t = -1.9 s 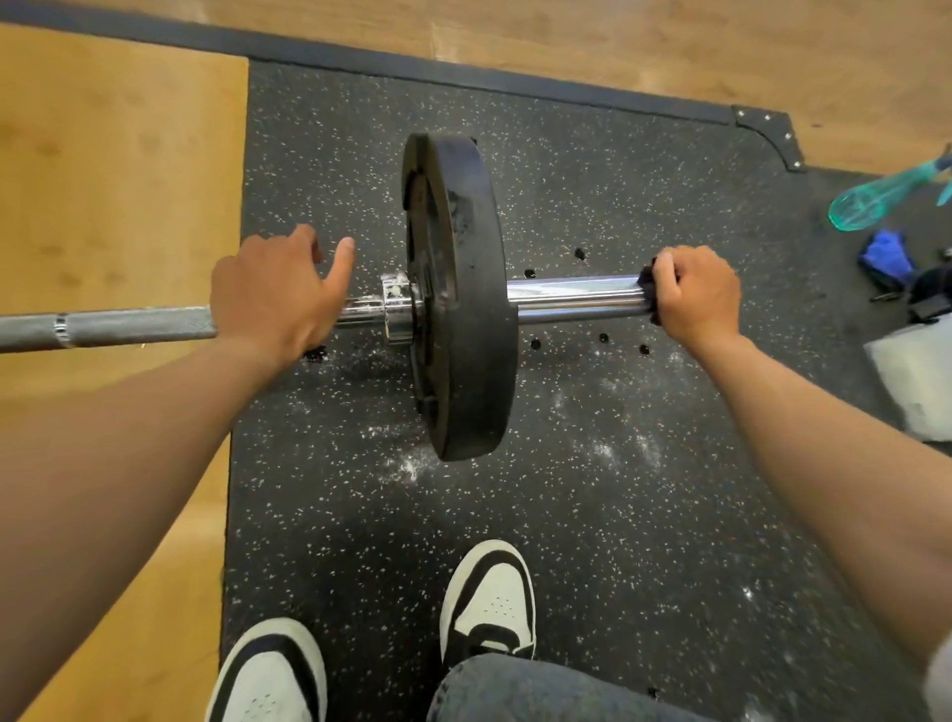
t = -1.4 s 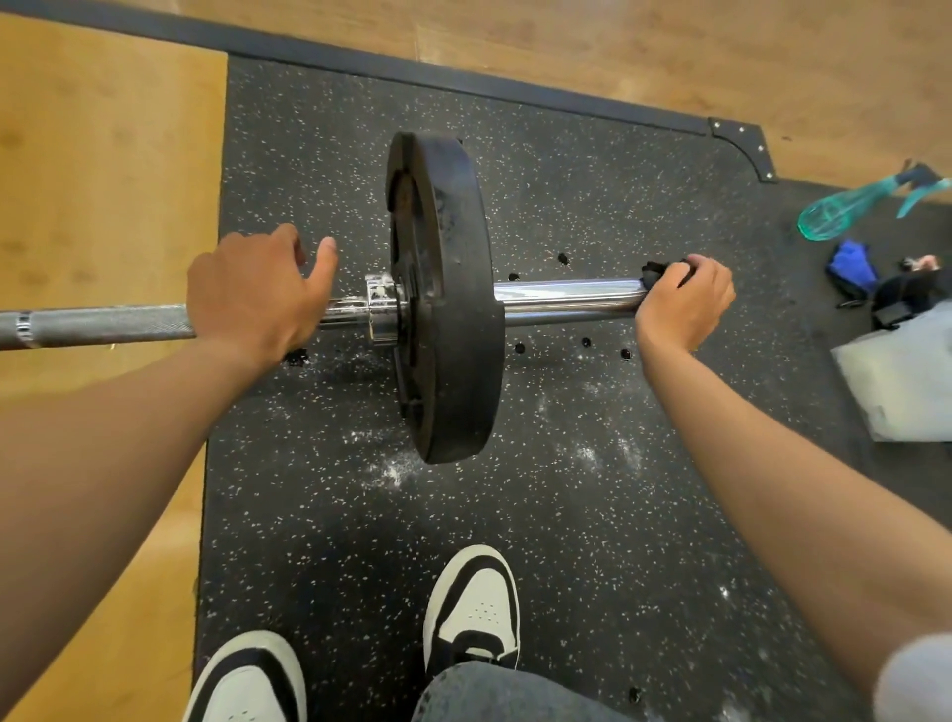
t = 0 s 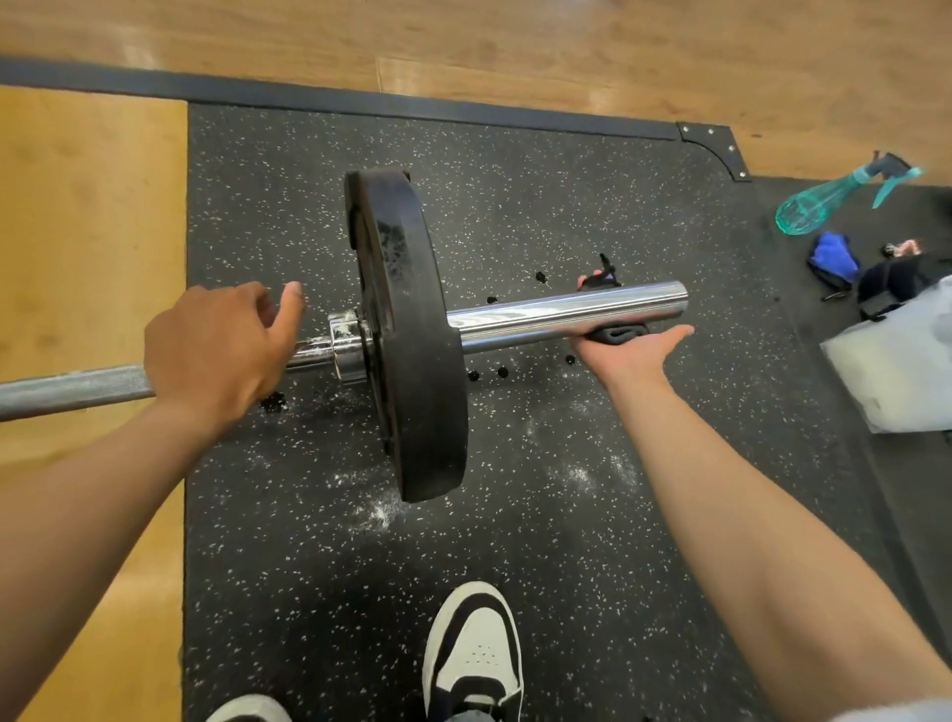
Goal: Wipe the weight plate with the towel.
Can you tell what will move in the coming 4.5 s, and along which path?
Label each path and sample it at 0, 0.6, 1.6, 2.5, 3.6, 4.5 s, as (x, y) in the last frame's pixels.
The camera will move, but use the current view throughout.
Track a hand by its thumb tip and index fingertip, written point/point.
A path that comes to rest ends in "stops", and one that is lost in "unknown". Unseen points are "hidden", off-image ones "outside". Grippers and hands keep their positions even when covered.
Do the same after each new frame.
dark gray towel with purple trim: (613, 323) (614, 332) (596, 331) hidden hidden (528, 440)
left hand: (292, 278)/(262, 336) (298, 282)/(268, 334) (303, 282)/(269, 332) (296, 280)/(269, 332) (301, 289)/(269, 349) (314, 373)/(271, 417)
right hand: (700, 316)/(616, 291) (686, 344)/(620, 305) (688, 339)/(600, 303) (711, 294)/(685, 316) (435, 306)/(455, 341) (478, 361)/(484, 382)

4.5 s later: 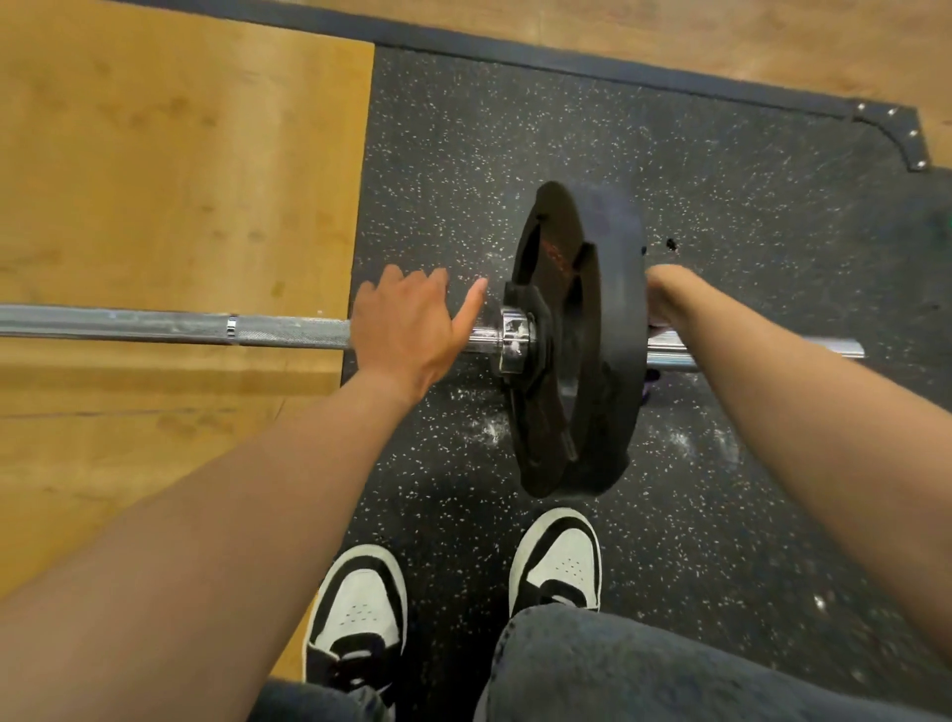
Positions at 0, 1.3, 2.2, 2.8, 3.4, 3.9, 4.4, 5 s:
dark gray towel with purple trim: (652, 381) (656, 244) (637, 228) (655, 143) outside (491, 204) (477, 228) (463, 253)
left hand: (481, 281)/(432, 317) (475, 207)/(428, 249) (467, 194)/(428, 240) (463, 191)/(423, 216) outside (465, 217)/(467, 187) (529, 227)/(504, 235) (515, 305)/(514, 259)
right hand: (613, 303)/(622, 319) (683, 225)/(672, 268) (651, 230)/(637, 241) (594, 255)/(592, 238) outside (527, 14)/(543, 2) (522, 27)/(537, 15) (509, 55)/(535, 83)

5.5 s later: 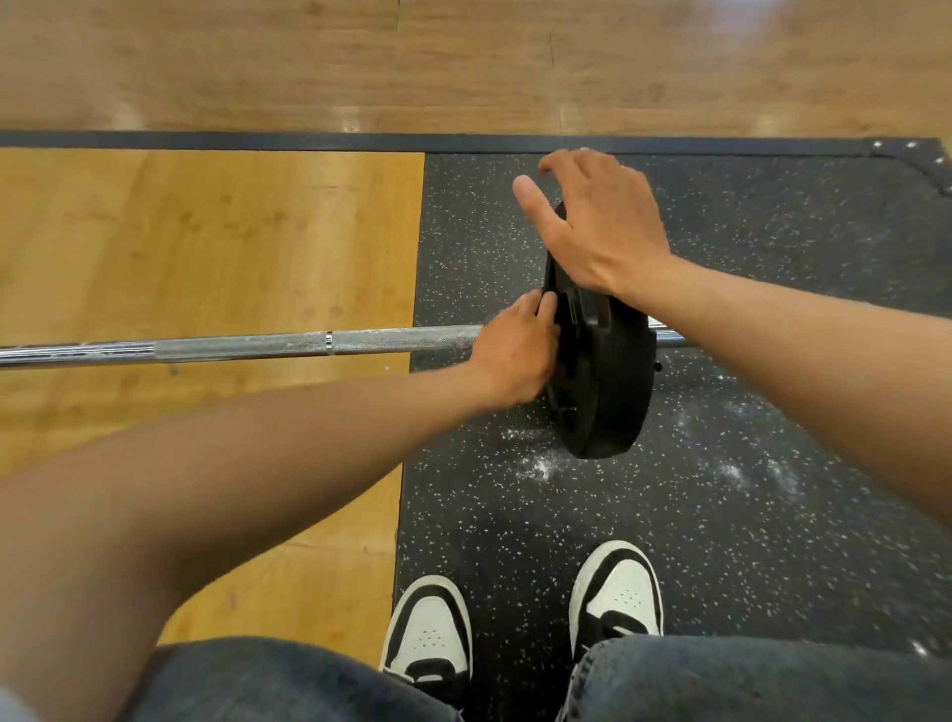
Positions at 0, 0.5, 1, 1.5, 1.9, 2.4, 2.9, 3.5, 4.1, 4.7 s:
dark gray towel with purple trim: hidden hidden hidden (513, 359) (512, 356) (510, 351) (514, 398) (511, 406) (513, 406) (496, 372)
left hand: (552, 329)/(544, 311) (547, 298)/(538, 314) (547, 286)/(536, 309) (552, 295)/(541, 316) (563, 311)/(548, 320) (558, 393)/(549, 341) (561, 404)/(539, 372) (563, 421)/(560, 360) (546, 421)/(550, 360) (551, 443)/(552, 338)
right hand: (525, 179)/(547, 171) (533, 172)/(549, 166) (532, 165)/(554, 175) (535, 203)/(557, 179) (545, 219)/(564, 185) (545, 244)/(565, 213) (537, 214)/(561, 181) (518, 239)/(548, 207) (517, 233)/(549, 207) (522, 206)/(556, 193)

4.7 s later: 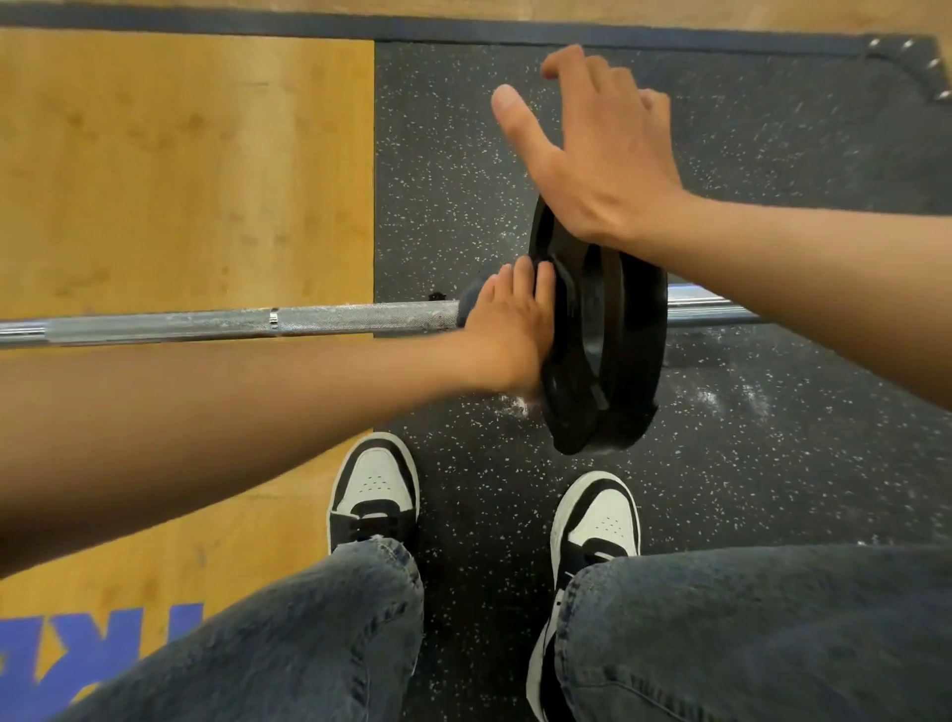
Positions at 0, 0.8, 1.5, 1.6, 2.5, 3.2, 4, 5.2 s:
dark gray towel with purple trim: (473, 304) (463, 303) hidden hidden (503, 280) (489, 301) (494, 333) (510, 249)
left hand: (535, 379)/(534, 263) (544, 240)/(524, 255) (528, 224)/(521, 244) (540, 262)/(524, 248) (549, 253)/(528, 277) (556, 323)/(528, 312) (556, 315)/(516, 332) (511, 247)/(501, 258)
right hand: (506, 88)/(544, 77) (510, 68)/(552, 53) (507, 48)/(551, 32) (506, 53)/(549, 32) (511, 44)/(552, 36) (509, 75)/(551, 62) (503, 77)/(552, 54) (496, 12)/outside

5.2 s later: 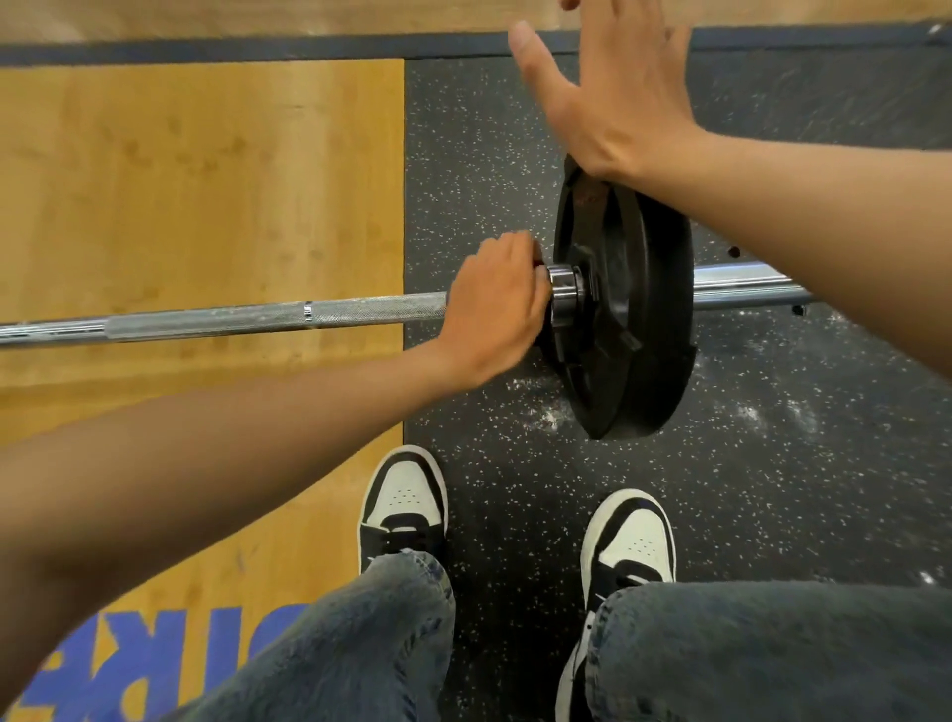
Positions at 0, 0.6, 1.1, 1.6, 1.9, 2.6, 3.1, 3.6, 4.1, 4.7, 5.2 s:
dark gray towel with purple trim: (537, 265) (535, 282) (536, 239) (525, 248) (518, 254) (505, 266) (488, 267) (470, 267) (515, 251) (396, 263) (394, 262)
left hand: (538, 263)/(528, 274) (522, 232)/(511, 245) (512, 213)/(503, 236) (515, 236)/(506, 257) (515, 240)/(507, 251) (526, 220)/(512, 239) (529, 269)/(510, 244) (516, 283)/(498, 279) (509, 268)/(491, 255) (398, 282)/(380, 266) (409, 289)/(385, 264)
right hand: (521, 34)/(578, 12) (505, 185)/(521, 100) (519, 158)/(539, 82) (516, 219)/(536, 141) (518, 227)/(535, 154) (517, 214)/(541, 144) (515, 215)/(544, 148) (514, 233)/(544, 169) (518, 222)/(545, 165) (410, 219)/(430, 198) (438, 185)/(466, 186)

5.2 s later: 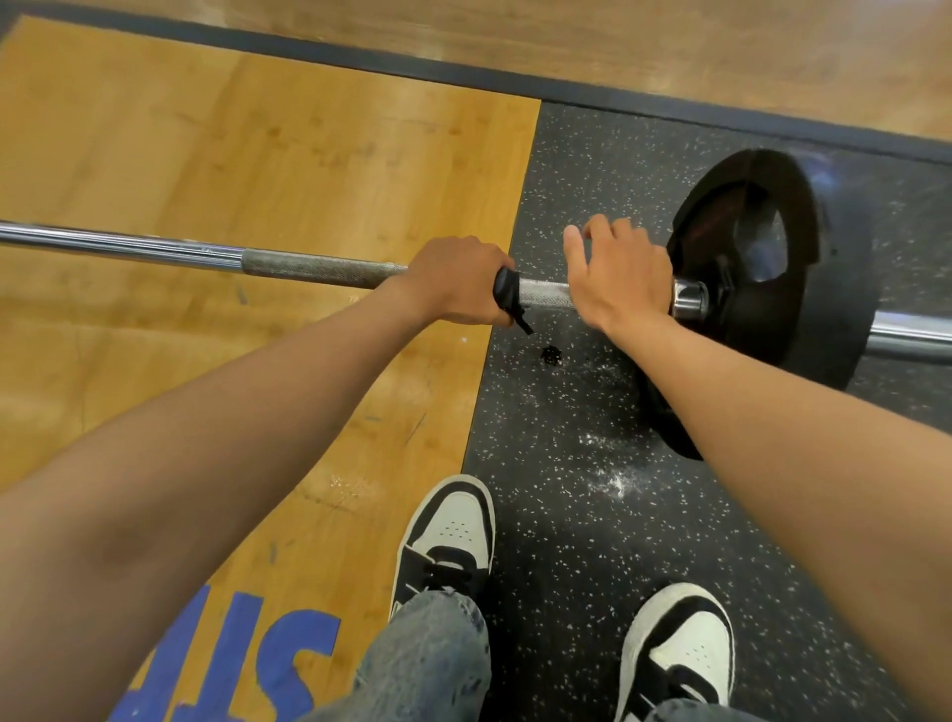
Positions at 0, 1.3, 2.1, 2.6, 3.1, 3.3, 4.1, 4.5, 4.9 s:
dark gray towel with purple trim: (507, 292) (532, 293) (601, 313) (575, 304) (531, 293) (581, 306) (540, 289) stops
left hand: (516, 321)/(497, 291) (547, 332)/(522, 292) (601, 328)/(593, 294) (592, 325)/(562, 295) (545, 316)/(524, 280) (597, 320)/(579, 289) (562, 335)/(525, 286) (571, 335)/(527, 288) (568, 319)/(530, 287)
right hand: (574, 229)/(594, 234) (605, 210)/(596, 221) (607, 199)/(597, 200) (603, 211)/(603, 238) (611, 209)/(608, 240) (601, 205)/(607, 237) (584, 205)/(595, 241) stops

